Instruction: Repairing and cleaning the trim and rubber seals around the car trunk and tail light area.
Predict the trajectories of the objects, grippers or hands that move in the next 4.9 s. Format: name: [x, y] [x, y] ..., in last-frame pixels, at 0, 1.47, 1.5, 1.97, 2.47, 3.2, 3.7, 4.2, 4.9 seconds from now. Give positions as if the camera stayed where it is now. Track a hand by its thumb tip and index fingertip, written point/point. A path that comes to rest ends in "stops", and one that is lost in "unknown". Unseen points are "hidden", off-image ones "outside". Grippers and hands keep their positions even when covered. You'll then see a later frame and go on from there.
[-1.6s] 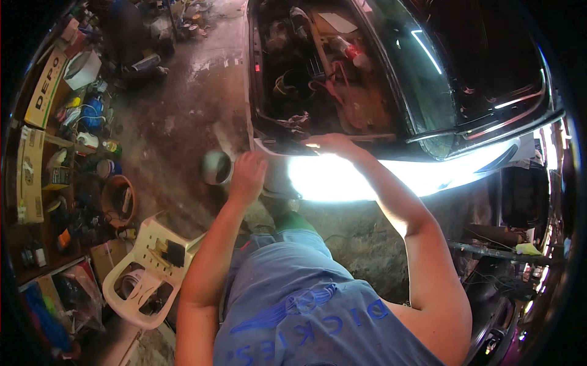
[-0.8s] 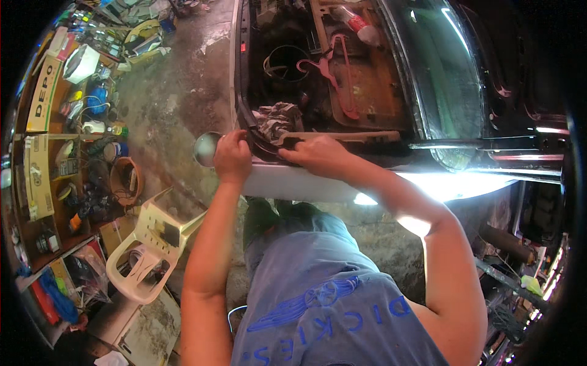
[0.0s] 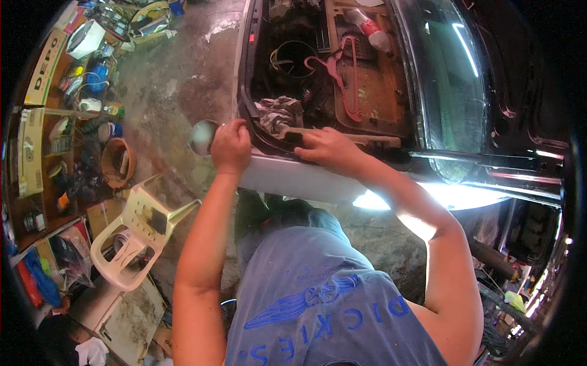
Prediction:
left hand: [241, 128]/[243, 124] [239, 128]/[241, 122] [239, 128]/[241, 122] [241, 129]/[243, 123] [241, 130]/[243, 124] [262, 167]/[273, 154] [260, 159]/[274, 142] [270, 155]/[278, 151] [275, 156]/[271, 161]
right hand: [311, 157]/[301, 152] [308, 158]/[311, 151] [310, 157]/[314, 150] [313, 159]/[317, 153] [314, 160]/[320, 154] [318, 165]/[324, 163] [278, 151]/[285, 147] [350, 137]/[355, 135] [356, 140]/[362, 140]

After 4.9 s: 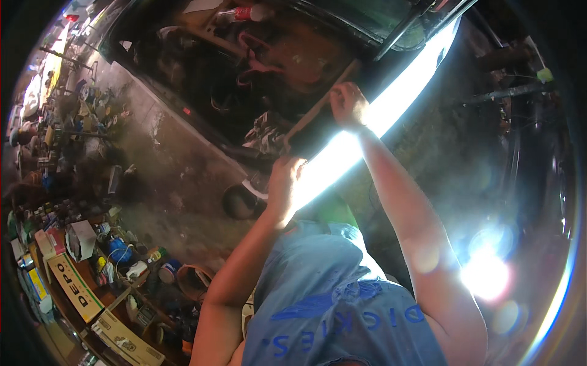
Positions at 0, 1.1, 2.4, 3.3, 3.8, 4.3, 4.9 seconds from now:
left hand: [300, 165]/[300, 171] [260, 201]/[272, 186] [268, 182]/[263, 178] [270, 180]/[273, 172] [277, 183]/[279, 173] [281, 192]/[284, 179] [252, 205]/[259, 185]
right hand: [333, 94]/[336, 89] [300, 184]/[289, 179] [295, 148]/[292, 146] [292, 144]/[292, 142] [295, 145]/[293, 143] [350, 89]/[349, 84] [354, 91]/[352, 84]

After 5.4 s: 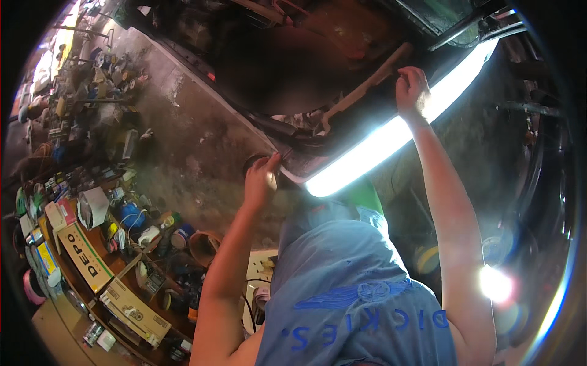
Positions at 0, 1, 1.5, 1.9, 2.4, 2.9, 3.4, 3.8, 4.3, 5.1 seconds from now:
left hand: [273, 176]/[280, 158] [309, 184]/[316, 164] [337, 170]/[341, 151] [404, 120]/[406, 109] [434, 92]/[429, 71] [378, 137]/[370, 130] [373, 134]/[360, 135] [371, 133]/[357, 134] stops
right hand: [402, 79]/[400, 72] [403, 77]/[401, 72] [413, 142]/[415, 130] [448, 138]/[445, 129] [445, 84]/[437, 71] [445, 80]/[439, 75] [447, 72]/[443, 71] [450, 71]/[446, 67] [451, 71]/[446, 65] [455, 69]/[450, 64]

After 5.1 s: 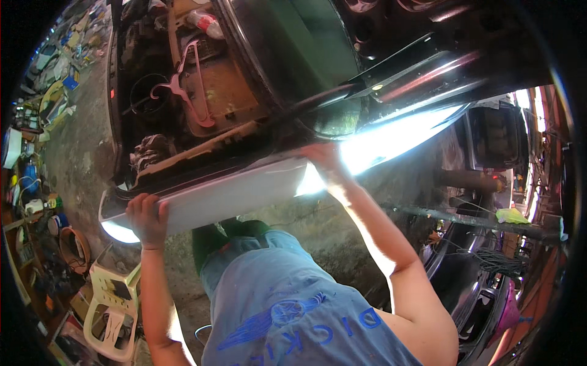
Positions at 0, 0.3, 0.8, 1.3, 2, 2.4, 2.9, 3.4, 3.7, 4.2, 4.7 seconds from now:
small dark piece of sandpaper: hidden hidden hidden hidden hidden hidden hidden [289, 157] [248, 171] hidden hidden
left hand: [166, 201]/[154, 198] [166, 202]/[155, 199] [166, 202]/[154, 199] [166, 201]/[155, 199] [164, 200]/[154, 198] [165, 201]/[155, 198] [165, 201]/[154, 198] [166, 202]/[156, 199] [167, 202]/[155, 198] [170, 202]/[158, 196] [177, 205]/[169, 193]
right hand: [311, 162]/[305, 155] [319, 161]/[313, 153] [313, 158]/[309, 150] [305, 161]/[299, 152] [320, 158]/[317, 148] [321, 159]/[319, 150] [301, 164]/[295, 157] [285, 165]/[284, 162] [264, 174]/[259, 172] [283, 163]/[280, 162] [278, 158]/[278, 156]

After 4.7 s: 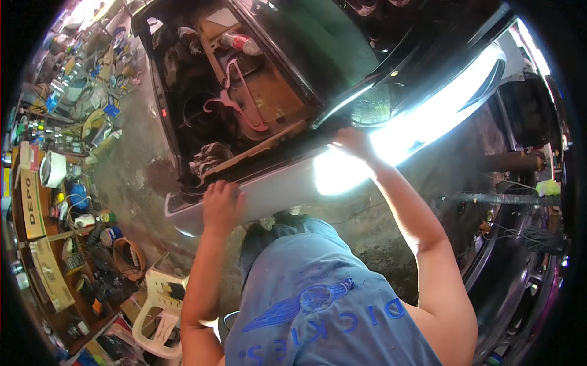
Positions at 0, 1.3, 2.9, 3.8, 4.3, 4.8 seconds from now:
left hand: [243, 197]/[235, 187] [313, 147]/[308, 141] [314, 144]/[315, 141] [299, 149]/[300, 147] [299, 145]/[301, 143] [322, 181]/[320, 178]
right hand: [328, 151]/[327, 149] [329, 234]/[328, 231] [324, 255]/[324, 253] [327, 261]/[327, 260] [320, 264]/[319, 262] [323, 224]/[331, 215]

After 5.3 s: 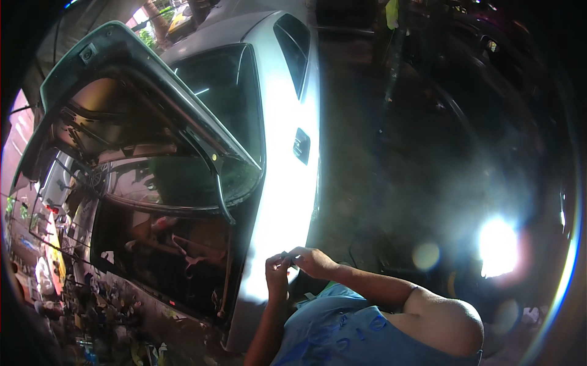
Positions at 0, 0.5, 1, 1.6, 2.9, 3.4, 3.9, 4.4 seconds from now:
small dark piece of sandpaper: [286, 257] [325, 226] [341, 221] [299, 203] hidden hidden hidden hidden
left hand: [287, 257]/[284, 256] [324, 233]/[315, 227] [338, 222]/[334, 226] [298, 204]/[297, 206] [222, 296]/[217, 300] stops
right hand: [296, 260]/[292, 255] [337, 224]/[332, 224] [347, 224]/[345, 220] [303, 203]/[299, 199] [256, 219]/[253, 213] [253, 227]/[249, 221] [249, 235]/[248, 231] [251, 236]/[249, 231]

